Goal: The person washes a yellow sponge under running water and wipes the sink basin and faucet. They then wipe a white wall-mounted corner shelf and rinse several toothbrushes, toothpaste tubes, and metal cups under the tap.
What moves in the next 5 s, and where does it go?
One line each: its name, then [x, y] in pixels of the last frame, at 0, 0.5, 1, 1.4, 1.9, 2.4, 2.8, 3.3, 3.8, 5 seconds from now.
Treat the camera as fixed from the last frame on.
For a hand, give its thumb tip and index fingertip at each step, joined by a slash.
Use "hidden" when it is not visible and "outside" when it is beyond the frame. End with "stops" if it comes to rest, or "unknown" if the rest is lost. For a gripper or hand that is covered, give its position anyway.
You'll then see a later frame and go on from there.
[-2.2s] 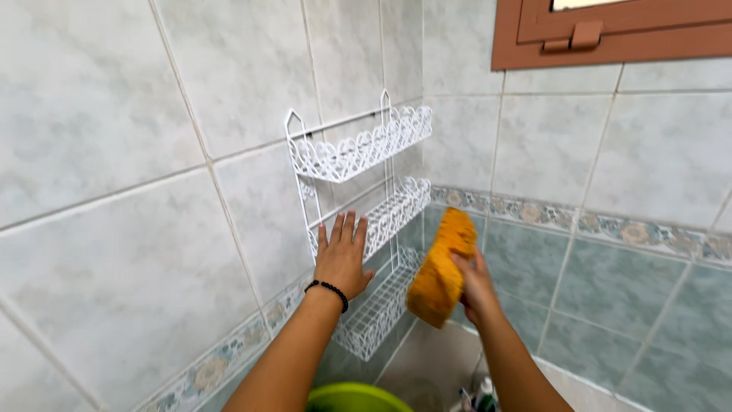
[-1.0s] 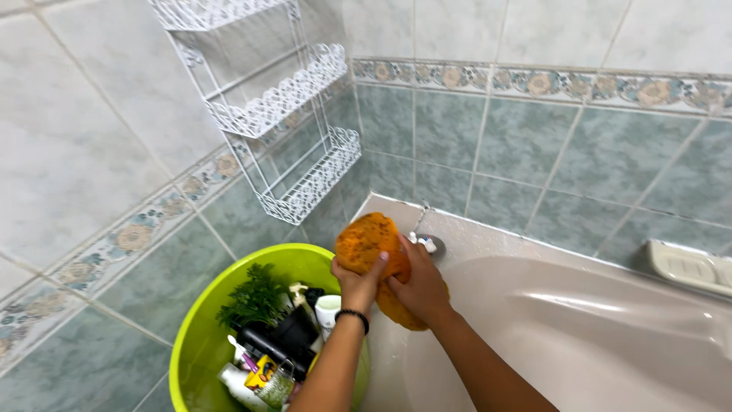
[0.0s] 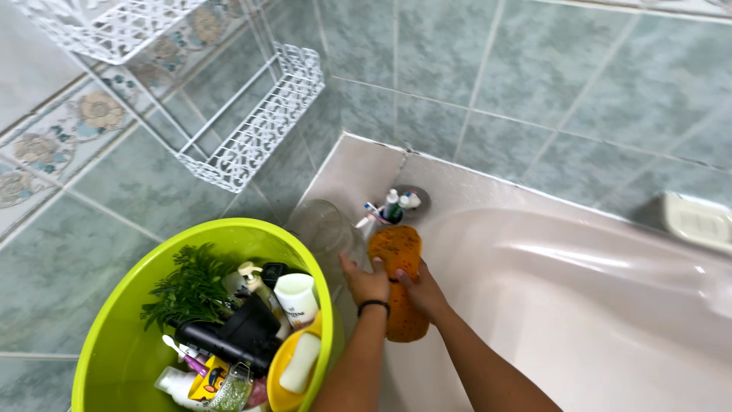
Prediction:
orange-yellow sponge: [398, 280] [376, 249] [359, 246] [359, 246] [359, 246] [359, 246] [359, 246] [359, 246] hidden hidden
stainless steel mug: [389, 217] [389, 217] [389, 217] [406, 200] [412, 212] [411, 199] [403, 154] outside outside outside
bunch of toothpaste tubes and toothbrushes: [391, 205] [391, 205] [391, 205] [410, 185] [414, 198] [417, 183] [417, 99] outside hidden outside
red and white toothbrush: [365, 221] [365, 221] [365, 221] [380, 200] [397, 207] [382, 186] [353, 116] outside outside outside
clear plastic jug: [320, 232] [300, 203] [291, 182] stops
left hand: [380, 256]/[339, 250] [353, 214]/[320, 211] [362, 190]/[320, 178] [383, 224]/[357, 213] [401, 244]/[391, 223] [404, 221]/[390, 215] [356, 161]/[364, 165] outside outside outside
right hand: [399, 269]/[412, 255] [368, 255]/[386, 251] [405, 214]/[409, 218] [414, 203]/[409, 206] [420, 217]/[413, 223] [423, 199]/[419, 209] [421, 127]/[427, 146] [90, 400]/[121, 411] outside outside

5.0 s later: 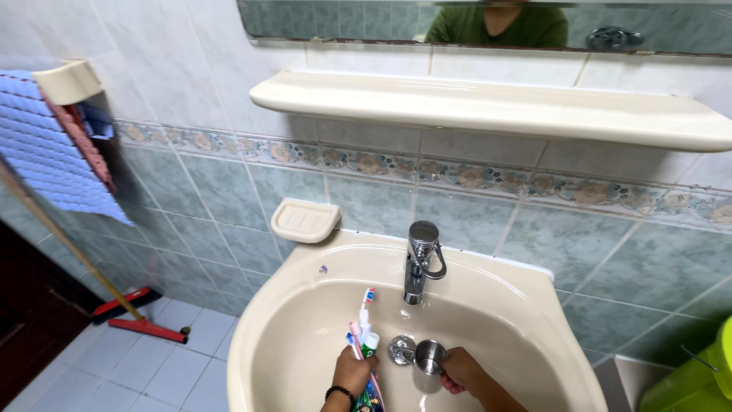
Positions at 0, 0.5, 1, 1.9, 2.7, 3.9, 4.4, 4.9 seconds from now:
stainless steel mug: [429, 365] [419, 357] [436, 352] stops
bunch of toothpaste tubes and toothbrushes: [365, 355] [381, 363] hidden hidden hidden [396, 387] stops
red and white toothbrush: [365, 315] hidden hidden hidden hidden [354, 369] stops
yellow cartoon cup: hidden hidden hidden hidden outside [431, 385] [424, 385] [440, 368]
small aluminium cup: hidden hidden hidden hidden outside outside outside [444, 408]
purple and blue toothbrushes: hidden hidden hidden hidden outside [411, 375] [391, 386] [399, 409]
left hand: [375, 358]/[371, 355] [383, 388]/[373, 381] [449, 366]/[441, 360] outside outside [421, 379]/[417, 362] [370, 355]/[366, 347] [398, 364]/[390, 363]
right hand: [443, 361]/[439, 371] [430, 354]/[434, 356] [462, 357]/[464, 357] outside outside outside/[442, 410] outside/[438, 406] [436, 390]/[443, 389]

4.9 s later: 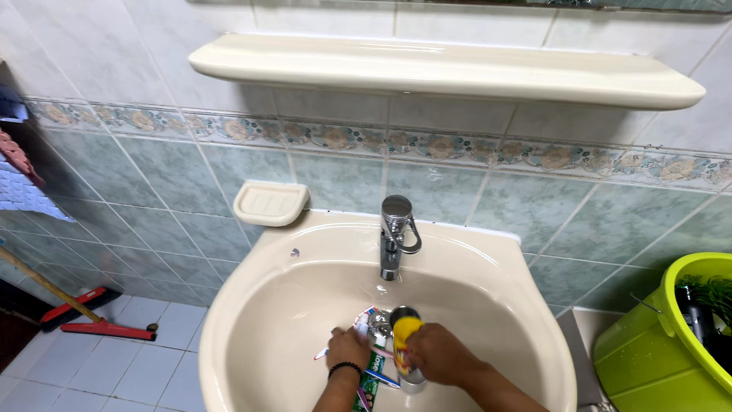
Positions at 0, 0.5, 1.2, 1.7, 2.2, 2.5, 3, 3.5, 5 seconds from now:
yellow cartoon cup: [406, 338] [381, 324] [379, 310] [384, 305] [378, 300] [381, 304] [380, 308] [383, 302] [380, 308]
left hand: [366, 339]/[357, 339] [365, 305]/[374, 315] [361, 296]/[373, 305] [364, 291]/[375, 299] [355, 286]/[373, 294] [367, 287]/[377, 293] [366, 289]/[373, 290] [371, 282]/[382, 291] [366, 286]/[373, 289]
right hand: [403, 361]/[410, 358] [413, 260]/[398, 224] [410, 258]/[406, 224] [409, 240]/[387, 208] [399, 251]/[410, 240] [372, 322]/[371, 321] [375, 329]/[377, 321] [384, 328]/[379, 316] [371, 327]/[371, 315]

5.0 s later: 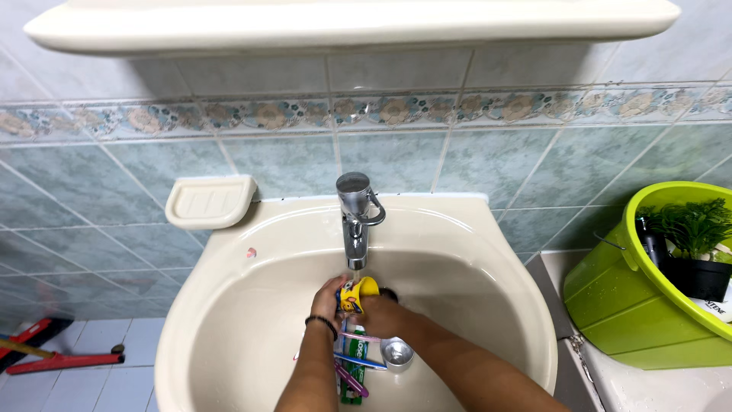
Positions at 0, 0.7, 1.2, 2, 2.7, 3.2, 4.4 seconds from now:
stainless steel mug: [388, 298] hidden hidden hidden [381, 305] [379, 305] [363, 304]
yellow cartoon cup: [358, 295] [352, 304] [349, 303] [333, 300] [315, 304] [316, 342] [306, 227]
left hand: [341, 274]/[348, 276] [341, 275]/[351, 282] [338, 271]/[350, 284] [331, 281]/[316, 284] [325, 297]/[304, 270] [322, 339]/[309, 323] [323, 245]/[297, 230]
right hand: [352, 317]/[350, 304] [346, 263]/[352, 284] [351, 275]/[351, 263] [349, 304]/[354, 309] [388, 327]/[385, 320] [385, 325]/[385, 319] [373, 327]/[371, 320]

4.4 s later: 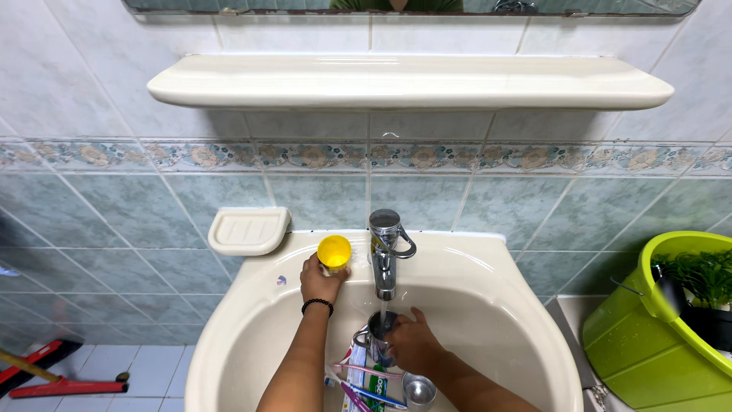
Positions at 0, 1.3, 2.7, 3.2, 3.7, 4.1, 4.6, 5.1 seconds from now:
stainless steel mug: [382, 334] [363, 332] [375, 335] [373, 321] [382, 347] [378, 325] [381, 325] [402, 323]
left hand: [347, 273]/[323, 258] [350, 309]/[363, 321] [359, 311]/[372, 320] [355, 300]/[364, 300] [368, 315]/[382, 317] [380, 305]/[365, 307] [361, 298]/[372, 298] [373, 311]/[382, 312]
right hand: [394, 356]/[392, 350] [392, 348]/[387, 346] [405, 348]/[395, 350] [399, 345]/[389, 341] [382, 301]/[382, 324] [373, 338]/[376, 322] [378, 355]/[385, 318] [413, 327]/[406, 303]

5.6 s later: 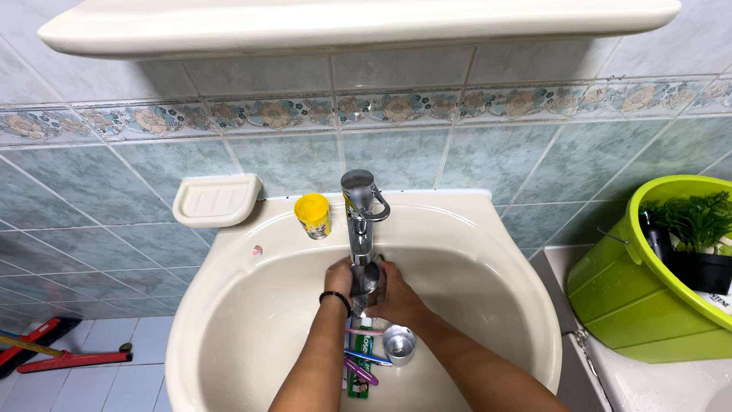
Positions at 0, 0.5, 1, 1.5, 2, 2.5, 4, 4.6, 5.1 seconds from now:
stainless steel mug: [366, 283] [396, 287] [410, 275] [426, 262] [404, 208] stops
small aluminium cup: [398, 343] [398, 343] [406, 348] [382, 310] [362, 293] [356, 295] [363, 288] stops
left hand: [351, 257]/[362, 257] [371, 286]/[376, 289] [405, 384]/[408, 330] [393, 318]/[380, 293] [343, 271]/[363, 284] [359, 278]/[354, 277] [358, 268]/[363, 265] [355, 265]/[359, 271] [357, 269]/[363, 280]
right hand: [366, 312]/[381, 261] [421, 302]/[404, 269] [421, 311]/[415, 258] [434, 276]/[440, 255] [392, 230]/[415, 203] [406, 232]/[430, 223] [367, 297]/[354, 289] [374, 324]/[362, 320] [377, 259]/[369, 269]

